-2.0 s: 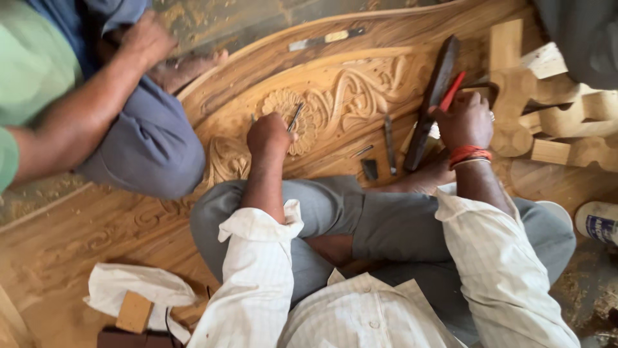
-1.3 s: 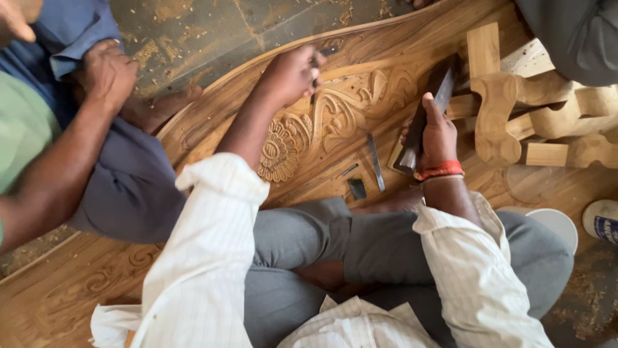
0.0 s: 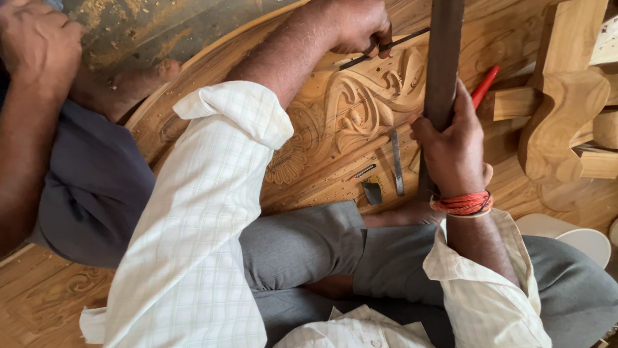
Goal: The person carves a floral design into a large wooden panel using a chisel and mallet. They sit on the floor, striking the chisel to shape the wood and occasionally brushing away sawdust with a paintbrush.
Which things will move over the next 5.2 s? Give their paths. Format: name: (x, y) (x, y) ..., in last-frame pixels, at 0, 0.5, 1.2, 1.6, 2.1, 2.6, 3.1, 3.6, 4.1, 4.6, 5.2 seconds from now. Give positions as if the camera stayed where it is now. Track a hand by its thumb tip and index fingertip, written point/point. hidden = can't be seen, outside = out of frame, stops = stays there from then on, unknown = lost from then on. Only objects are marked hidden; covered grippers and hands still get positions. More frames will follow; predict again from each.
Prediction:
dark wooden mallet bar: (442, 87) (443, 88) (453, 78) (445, 74) (454, 69) (443, 69) (473, 73) (482, 184) (506, 333) outside (575, 210)
thin dark steel carving chisel: (384, 48) (382, 45) (374, 37) (370, 39) (360, 33) (349, 44) (304, 98) (292, 170) (321, 209) (321, 216) (277, 185)
left hand: (375, 56)/(388, 48) (372, 52)/(384, 44) (363, 41)/(376, 36) (367, 37)/(375, 30) (355, 33)/(358, 30) (343, 44)/(344, 36) (307, 97)/(304, 99) (298, 170)/(301, 171) (327, 209)/(325, 203) (331, 207)/(334, 209) (283, 182)/(286, 170)
right hand: (418, 115)/(446, 75) (420, 108)/(448, 70) (426, 100)/(447, 59) (427, 99)/(448, 53) (430, 93)/(451, 46) (428, 98)/(452, 41) (452, 100)/(467, 66) (453, 212)/(462, 192) outside/(483, 317) outside/(534, 320) (512, 246)/(548, 203)

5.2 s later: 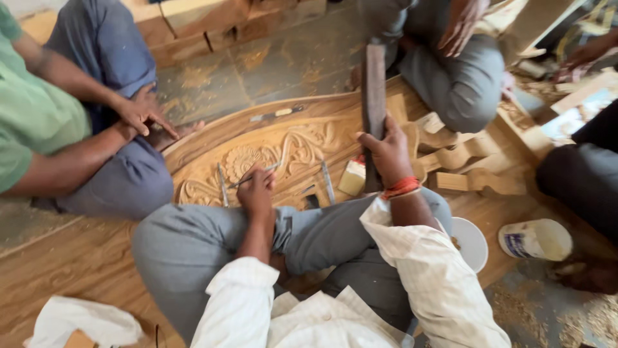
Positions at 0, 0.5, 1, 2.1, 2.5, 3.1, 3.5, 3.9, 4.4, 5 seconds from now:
dark wooden mallet bar: (374, 116) (350, 108) (337, 108) (280, 109) (275, 109) (273, 102) (278, 104) (283, 100) (281, 96) (285, 93)
thin dark steel carving chisel: (255, 175) (266, 150) (270, 149) (279, 150) (278, 151) hidden hidden hidden (281, 132) (279, 130)
left hand: (259, 171)/(261, 167) (266, 147)/(266, 140) (271, 145)/(271, 139) (280, 141)/(277, 136) (281, 141)/(278, 140) (277, 134)/(278, 138) (279, 133)/(277, 137) (277, 129)/(275, 132) (278, 129)/(275, 135) (279, 126)/(276, 127)
right hand: (359, 136)/(368, 120) (339, 133)/(349, 106) (329, 134)/(344, 105) (288, 105)/(273, 100) (288, 104)/(276, 99) (291, 102)/(276, 95) (292, 101)/(275, 95) (291, 97)/(274, 92) (289, 95)/(274, 90) (296, 91)/(278, 84)

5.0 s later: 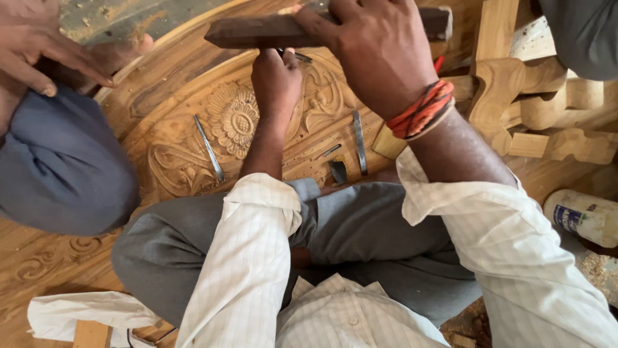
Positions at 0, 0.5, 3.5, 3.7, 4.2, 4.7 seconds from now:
dark wooden mallet bar: (323, 29) (315, 15) hidden (367, 14) (363, 17) (362, 18)
thin dark steel carving chisel: (290, 53) (279, 39) (304, 34) (307, 37) stops
left hand: (290, 46)/(283, 46) (289, 42)/(285, 36) (308, 39)/(305, 34) (303, 40)/(304, 32) (313, 41)/(308, 35) (315, 49)/(310, 36)
right hand: (347, 24)/(310, 6) (364, 22)/outside unknown

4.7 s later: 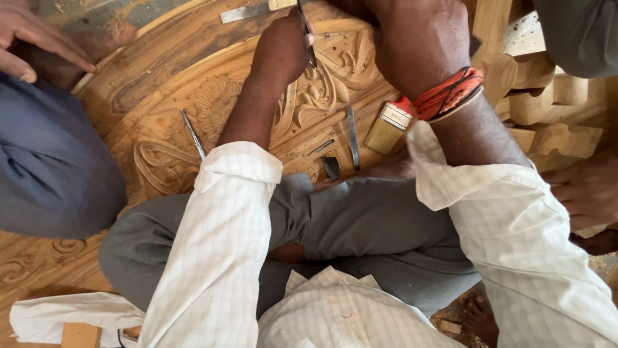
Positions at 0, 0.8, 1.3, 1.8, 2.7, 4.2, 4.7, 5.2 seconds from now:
dark wooden mallet bar: (359, 10) (393, 10) (410, 12) (434, 12) (480, 185) (456, 206) (457, 213) (471, 239)
thin dark steel carving chisel: (306, 32) (309, 25) (313, 27) (320, 28) (227, 144) (224, 168) (228, 153) (246, 160)
left hand: (310, 43)/(305, 30) (311, 36)/(306, 27) (314, 39)/(309, 29) (313, 42)/(315, 31) (233, 135)/(234, 127) (230, 162)/(223, 154) (232, 157)/(226, 149) (248, 164)/(239, 152)
right hand: (378, 25)/(377, 2) (385, 40)/(385, 7) (392, 41)/(394, 4) (393, 42)/(401, 5) (407, 95)/(404, 101) (405, 97)/(437, 80) (412, 71)/(439, 52) (414, 71)/(429, 53)

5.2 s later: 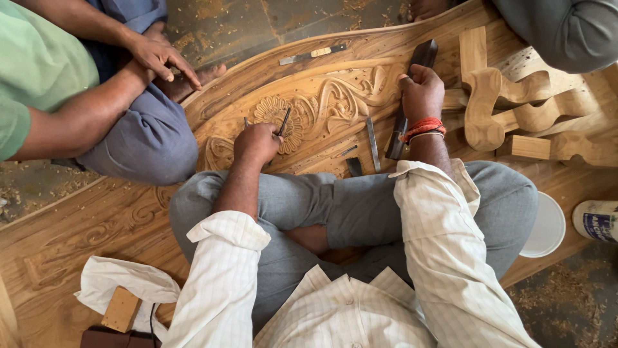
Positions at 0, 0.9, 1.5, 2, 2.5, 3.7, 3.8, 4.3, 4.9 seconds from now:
thin dark steel carving chisel: (282, 129) (283, 120) (284, 128) (289, 126) (295, 124) (280, 129) (280, 129) (273, 125) (273, 126)
red-handled paintbrush: (414, 102) (414, 102) (414, 102) (414, 102) (414, 102) (421, 77) (396, 83) (388, 86) (377, 95)
left hand: (283, 139)/(278, 133) (284, 130)/(284, 130) (282, 130)/(282, 129) (287, 128)/(282, 125) (291, 120)/(286, 119) (343, 148)/(339, 153) (319, 139)/(312, 136) (290, 134)/(284, 126) (289, 137)/(281, 129)
right hand: (401, 76)/(412, 67) (356, 104)/(343, 87) (451, 91)/(454, 92) (420, 102)/(432, 101) (421, 105)/(414, 83) (407, 79)/(415, 69) (382, 91)/(389, 74) (376, 87)/(381, 73) (361, 98)/(362, 83)

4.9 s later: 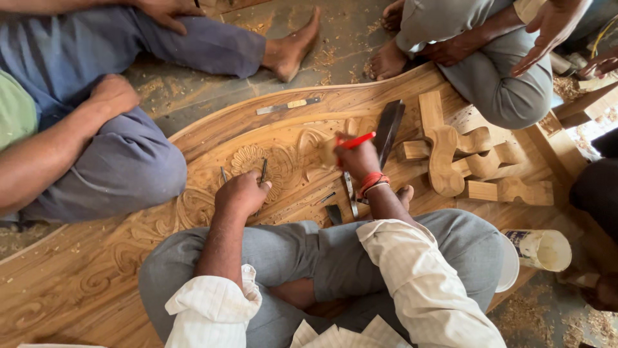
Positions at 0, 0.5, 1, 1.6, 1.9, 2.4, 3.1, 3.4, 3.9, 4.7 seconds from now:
thin dark steel carving chisel: (263, 177) (259, 179) (256, 183) (256, 181) (268, 185) (272, 180) (245, 163) (285, 195) (289, 208) (285, 201)
red-handled paintbrush: (348, 145) (355, 139) (332, 151) (394, 138) (412, 143) (396, 144) (401, 135) stops
left hand: (269, 184)/(259, 176) (266, 180)/(256, 175) (266, 181)/(255, 176) (250, 183)/(252, 186) (260, 194)/(254, 191) (272, 185)/(268, 180) (255, 159)/(254, 160) (310, 191)/(303, 191) (317, 199)/(309, 199) (316, 196)/(308, 196)
right hand: (337, 149)/(337, 135) (348, 142)/(351, 130) (326, 147)/(324, 135) (383, 136)/(384, 126) (400, 147)/(414, 142) (400, 150)/(411, 147) (375, 158)/(400, 147) (368, 162)/(395, 142) (365, 166)/(388, 145) (362, 167)/(393, 145)

